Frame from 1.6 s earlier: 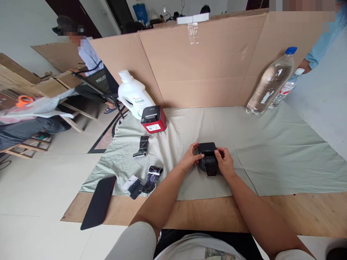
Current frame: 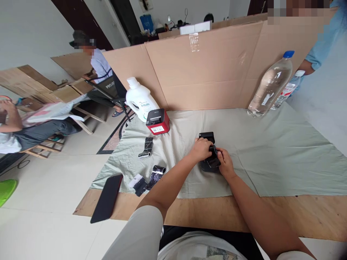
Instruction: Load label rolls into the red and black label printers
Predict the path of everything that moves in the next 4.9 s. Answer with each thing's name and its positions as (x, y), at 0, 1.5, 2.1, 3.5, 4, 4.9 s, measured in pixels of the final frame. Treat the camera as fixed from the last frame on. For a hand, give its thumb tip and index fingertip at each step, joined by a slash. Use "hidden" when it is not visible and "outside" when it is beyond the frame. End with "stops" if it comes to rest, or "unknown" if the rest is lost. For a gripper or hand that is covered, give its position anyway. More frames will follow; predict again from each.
black label roll with long tail: (213, 156) (138, 176) stops
black label roll with short tail: (157, 175) (167, 175) (213, 157) (211, 161) hidden hidden
left hand: (210, 152)/(213, 147) (166, 171)/(172, 166) (205, 154)/(210, 151) (203, 157)/(206, 146) (208, 162)/(209, 154) (203, 168)/(205, 160)
right hand: (219, 151)/(215, 149) (216, 153)/(215, 149) (212, 158)/(213, 150) (223, 156)/(217, 149) (219, 157)/(211, 154) (208, 158)/(215, 142)

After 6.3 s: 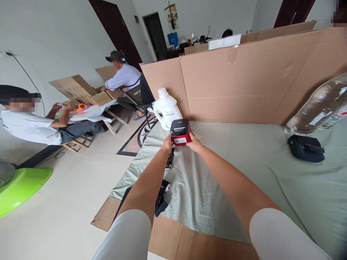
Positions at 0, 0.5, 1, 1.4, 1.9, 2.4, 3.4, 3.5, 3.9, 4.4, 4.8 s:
red and black label printer: (181, 132) (226, 155) (259, 184) (258, 184) (258, 182) (259, 185) (261, 187) (259, 188) (256, 187) (254, 187) (258, 187)
small black label roll: (170, 160) (170, 160) (170, 160) (170, 160) (170, 160) (170, 160) (170, 160) (170, 160) (170, 160) (169, 162) (188, 161)
black label roll with wide tail: hidden hidden hidden hidden hidden (247, 179) (253, 184) (255, 185) (240, 220) (244, 248) (244, 248)
left hand: (171, 133)/(174, 135) (214, 164)/(213, 156) (231, 186)/(227, 174) (231, 180)/(231, 160) (233, 183)/(231, 160) (232, 182)/(229, 157) (243, 175)/(244, 174) (244, 175)/(247, 171) (218, 185)/(219, 178) (171, 177)/(174, 170) (190, 169)/(189, 160)
right hand: (184, 142)/(186, 130) (239, 181)/(239, 158) (277, 210)/(273, 190) (254, 189)/(256, 176) (256, 192)/(262, 177) (259, 193)/(260, 178) (273, 195)/(258, 178) (273, 195)/(258, 178) (274, 195)/(257, 179) (272, 194)/(257, 179) (267, 191)/(258, 180)

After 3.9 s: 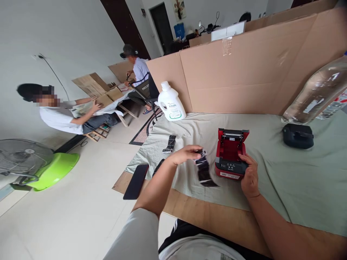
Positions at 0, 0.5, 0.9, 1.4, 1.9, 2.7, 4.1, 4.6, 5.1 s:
small black label roll: (170, 144) (170, 145) (184, 144) (233, 161) (229, 153) (230, 159) (229, 162) hidden hidden
black label roll with wide tail: (203, 166) (189, 169) stops
left hand: (203, 158)/(207, 155) (171, 157)/(174, 152) (185, 149)/(185, 143) (232, 163)/(230, 159) (226, 154)/(232, 152) (229, 159)/(234, 154) (225, 168)/(224, 154) (217, 154)/(215, 147) unknown
right hand: (250, 168)/(240, 157) (249, 168)/(240, 157) (246, 166)/(240, 158) (233, 168)/(240, 155) (245, 165)/(249, 154) (230, 174)/(233, 164) (225, 170)/(238, 157) (237, 169)/(246, 155) (243, 172)/(246, 152)

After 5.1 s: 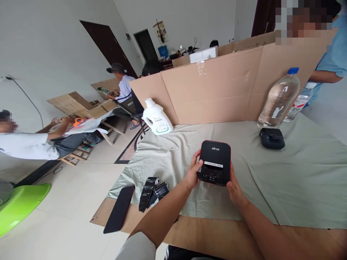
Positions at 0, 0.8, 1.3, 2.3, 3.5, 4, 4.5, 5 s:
black label printer: (272, 138) (272, 138) (272, 138) (214, 176) (216, 176) (217, 176) stops
red and black label printer: (215, 162) (169, 135) stops
right hand: (228, 180)/(229, 159) (214, 180)/(215, 166) (240, 143)/(248, 136) (210, 185)/(215, 173) (219, 176)/(225, 162) (223, 173)/(226, 168) (226, 172)/(223, 165) (226, 172)/(223, 165)

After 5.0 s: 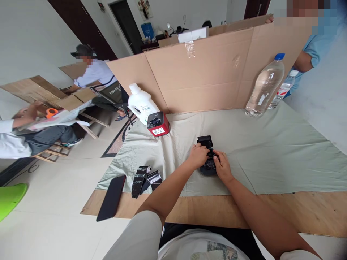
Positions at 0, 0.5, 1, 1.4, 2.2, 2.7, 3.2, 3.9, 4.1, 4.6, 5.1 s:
black label roll with short tail: (209, 157) (210, 158) (168, 178) (164, 180) stops
black label roll with wide tail: (155, 179) (155, 179) (155, 179) (158, 190) (206, 167) (209, 160) (209, 159) (209, 163) (209, 163) (209, 163) (210, 168)
left hand: (209, 156)/(211, 155) (209, 156)/(208, 152) (169, 173)/(170, 168) (158, 174)/(160, 169) (202, 159)/(203, 153) (207, 156)/(209, 150) (208, 156)/(209, 151) (203, 158)/(201, 143) (204, 155)/(200, 143) (193, 143)/(196, 136) (200, 157)/(205, 151)
right hand: (215, 156)/(212, 150) (218, 155)/(213, 152) (216, 155)/(213, 152) (216, 155)/(213, 152) (211, 158)/(212, 152) (211, 163)/(212, 150) (214, 162)/(211, 156) (213, 160)/(214, 155) (214, 161)/(212, 156) (215, 158)/(216, 154) (220, 156)/(215, 153)

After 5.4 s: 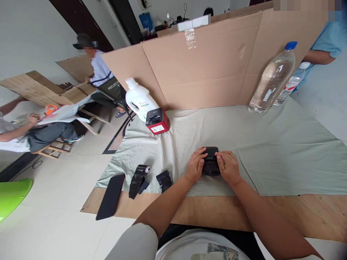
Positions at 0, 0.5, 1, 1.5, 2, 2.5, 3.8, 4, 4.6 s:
black label printer: (210, 160) (209, 162) (208, 158) (257, 122) (260, 124) stops
red and black label printer: (157, 121) (157, 121) (157, 121) (157, 121) (157, 121) (160, 122) (209, 151) stops
left hand: (202, 160)/(209, 155) (198, 159)/(205, 155) (194, 158)/(198, 157) (211, 172)/(215, 162) (161, 135)/(165, 133) (148, 121)/(149, 120) (198, 156)/(200, 141) (197, 158)/(201, 142) (199, 156)/(194, 137)
right hand: (219, 156)/(214, 155) (220, 158)/(216, 155) (204, 167)/(210, 150) (251, 127)/(262, 117) (187, 132)/(187, 123) (160, 129)/(161, 117) (216, 157)/(215, 160) (216, 159)/(215, 156) (217, 159)/(218, 146)

